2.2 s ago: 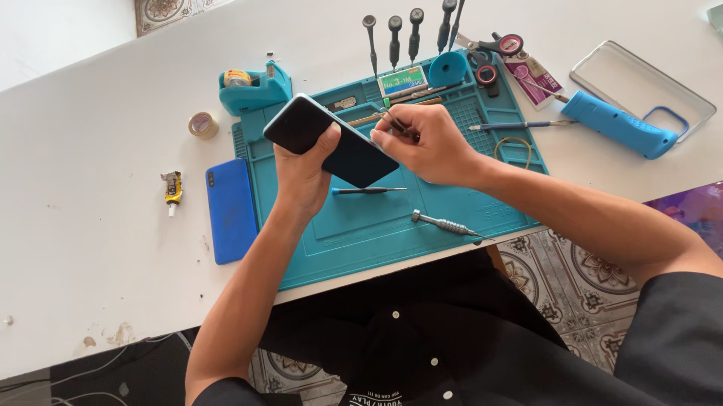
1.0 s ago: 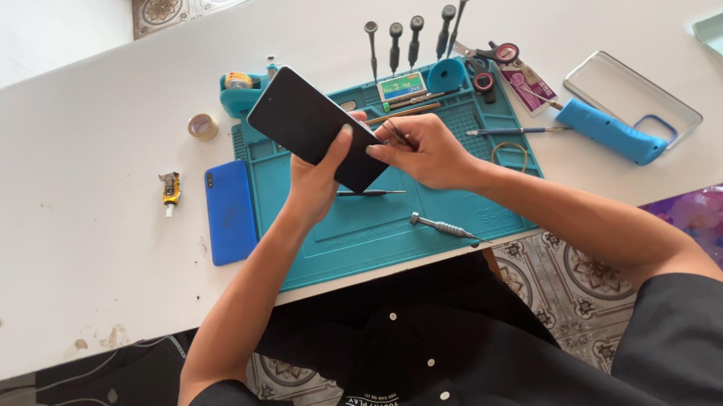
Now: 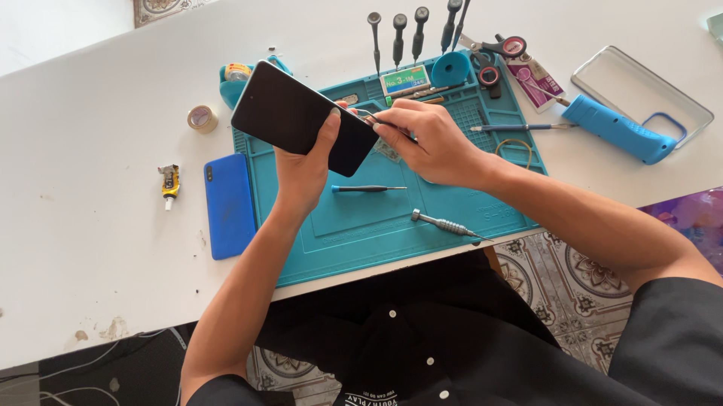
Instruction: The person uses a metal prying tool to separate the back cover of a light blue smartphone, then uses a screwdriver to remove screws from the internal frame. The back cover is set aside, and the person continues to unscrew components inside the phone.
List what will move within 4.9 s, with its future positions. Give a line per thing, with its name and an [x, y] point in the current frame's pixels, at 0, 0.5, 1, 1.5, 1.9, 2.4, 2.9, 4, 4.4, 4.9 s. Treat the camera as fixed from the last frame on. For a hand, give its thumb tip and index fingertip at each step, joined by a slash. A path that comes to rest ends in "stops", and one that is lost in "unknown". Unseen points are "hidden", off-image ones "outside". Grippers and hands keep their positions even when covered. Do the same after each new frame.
light blue smartphone: [305, 118] [308, 122] [309, 129] [302, 129] [308, 150] [339, 172] [344, 174] [336, 174] [341, 167] [326, 153]
curved metal tweezers: [387, 123] [389, 125] [410, 108] [392, 128] [387, 121] [383, 126] [388, 127] [395, 99] [387, 105] [393, 108]
left hand: [336, 118]/[339, 108] [343, 125]/[335, 112] [350, 135]/[337, 119] [339, 127]/[329, 107] [354, 140]/[345, 114] [372, 179]/[364, 161] [377, 181]/[371, 160] [372, 179]/[365, 157] [367, 161]/[368, 152] [350, 154]/[350, 133]
right hand: [378, 131]/[371, 124] [381, 129]/[374, 123] [396, 102]/[390, 99] [381, 134]/[367, 117] [382, 129]/[365, 107] [383, 136]/[365, 122] [395, 129]/[381, 126] [393, 103]/[388, 107] [394, 108]/[392, 104] [391, 119]/[388, 105]

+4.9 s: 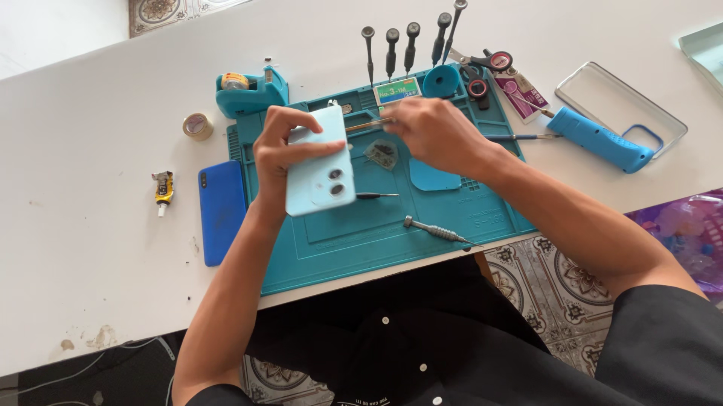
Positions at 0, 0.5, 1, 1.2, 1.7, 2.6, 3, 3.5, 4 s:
light blue smartphone: [320, 161] [354, 189] [348, 178] [348, 178] [340, 174] [296, 136] [290, 154] [305, 158] [315, 163]
curved metal tweezers: [385, 118] [402, 120] [407, 124] [406, 135] [405, 136] [391, 133] [380, 150] [354, 194] [349, 203]
left hand: [344, 162]/[343, 142] [372, 196]/[384, 180] [367, 194]/[373, 165] [368, 194]/[372, 165] [363, 183]/[366, 156] [276, 110]/[292, 112] [262, 118]/[301, 132] [264, 122]/[323, 135] [278, 131]/[330, 139]
right hand: [384, 128]/[380, 115] [377, 132]/[383, 130] [406, 131]/[409, 127] [409, 142]/[417, 142] [418, 143]/[419, 142] [384, 147]/[392, 135] [367, 164]/[368, 154] [362, 208]/[347, 193] [358, 213]/[351, 197]

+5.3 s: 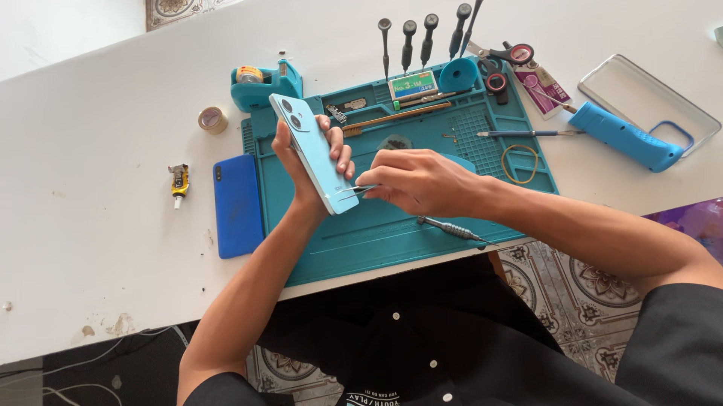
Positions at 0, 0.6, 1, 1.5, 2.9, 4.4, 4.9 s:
light blue smartphone: [315, 153] [316, 152] [319, 151] [326, 149] [319, 142] [335, 142] [330, 136]
curved metal tweezers: [364, 189] [358, 190] [359, 186] [369, 160] [422, 106] [422, 145] [431, 101]
left hand: [273, 125]/[325, 131] [274, 123]/[325, 131] [282, 122]/[328, 132] [295, 116]/[341, 129] [276, 110]/[332, 105] [296, 109]/[340, 100] [288, 106]/[337, 102]
right hand: [370, 203]/[363, 186] [367, 203]/[360, 187] [370, 196]/[366, 186] [375, 169]/[375, 159] [422, 124]/[421, 120] [430, 170]/[431, 153] [410, 128]/[436, 114]

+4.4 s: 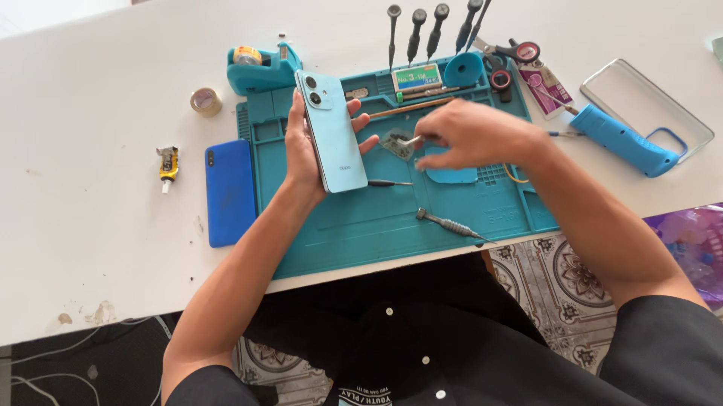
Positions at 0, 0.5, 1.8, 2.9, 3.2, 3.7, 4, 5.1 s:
light blue smartphone: [332, 132] [328, 126] [330, 130] [329, 129] [345, 138] [339, 135] [348, 141] [341, 138]
curved metal tweezers: [420, 140] [432, 95] [388, 129] [384, 130] [390, 106] [387, 124] [389, 122] [390, 129]
left hand: [293, 96]/[339, 89] [287, 92]/[336, 91] [333, 102]/[313, 98] [327, 102]/[312, 102] [347, 108]/[333, 106] [339, 106]/[320, 104] [353, 113]/[332, 110] [349, 116]/[325, 106]
right hand: [427, 165]/[429, 148] [409, 122]/[437, 109] [386, 138]/[379, 124] [378, 141]/[378, 126] [391, 111]/[390, 107] [384, 129]/[385, 124] [385, 126]/[387, 122] [382, 135]/[390, 119]

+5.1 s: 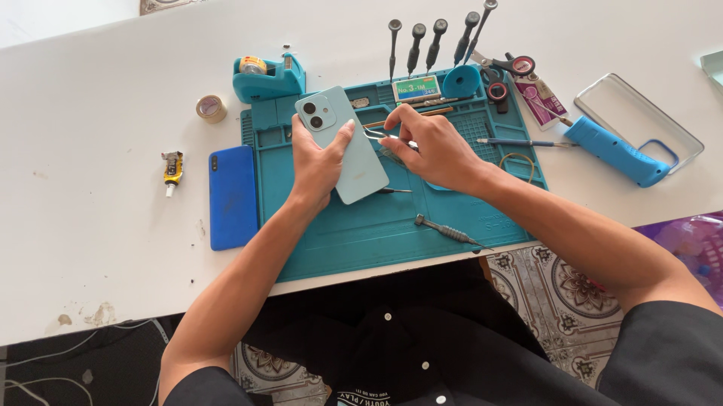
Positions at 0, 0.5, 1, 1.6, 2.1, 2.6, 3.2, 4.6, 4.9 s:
curved metal tweezers: [390, 138] [393, 118] [393, 136] [397, 135] [416, 109] [399, 131] [402, 131] [435, 127] [440, 131]
black screwdriver with blue cap: [383, 191] [383, 191] [383, 191] [376, 213] [379, 231] stops
left hand: [351, 124]/[327, 114] [354, 121]/[330, 113] [351, 124]/[328, 116] [356, 128]/[333, 119] [360, 128]/[342, 117] [345, 112]/[342, 114] [346, 113]/[343, 116] stops
right hand: [382, 143]/[390, 128] [394, 125]/[391, 114] [392, 145]/[392, 132] [396, 138]/[402, 136] [412, 111]/[417, 113] [397, 137]/[397, 131] [399, 139]/[398, 130] [442, 132]/[444, 128] [442, 138]/[445, 132]

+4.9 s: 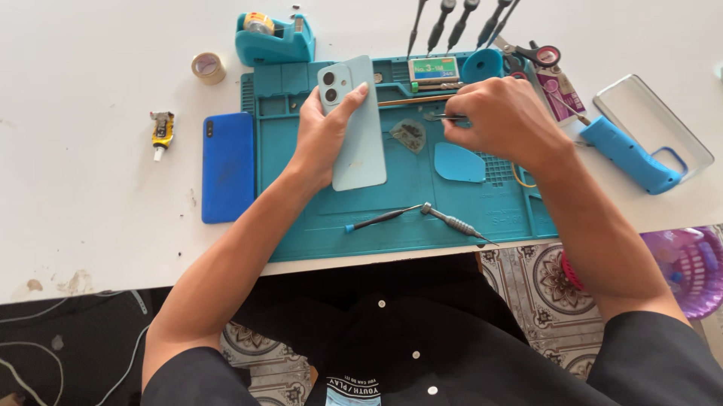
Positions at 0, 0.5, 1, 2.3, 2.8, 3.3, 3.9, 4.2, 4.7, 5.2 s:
curved metal tweezers: [448, 117] [456, 112] [455, 95] [430, 109] [409, 108] [414, 109] [413, 112] [409, 116] [415, 106] [451, 73]
left hand: [363, 90]/[355, 91] [373, 88]/[362, 87] [366, 88]/[361, 88] [355, 89]/[352, 91] [345, 81]/[366, 99] [343, 80]/[366, 101] [367, 100]/[360, 102] [370, 103]/[356, 96] [356, 92]/[365, 97] [341, 83]/[349, 96]
right hand: [450, 125]/[454, 119] [453, 123]/[452, 109] [456, 100]/[462, 96] [443, 112]/[441, 108] [417, 114]/[416, 106] [414, 117]/[411, 100] [410, 126]/[405, 98] [413, 128]/[401, 108] [398, 133]/[398, 105] [437, 82]/[452, 82]

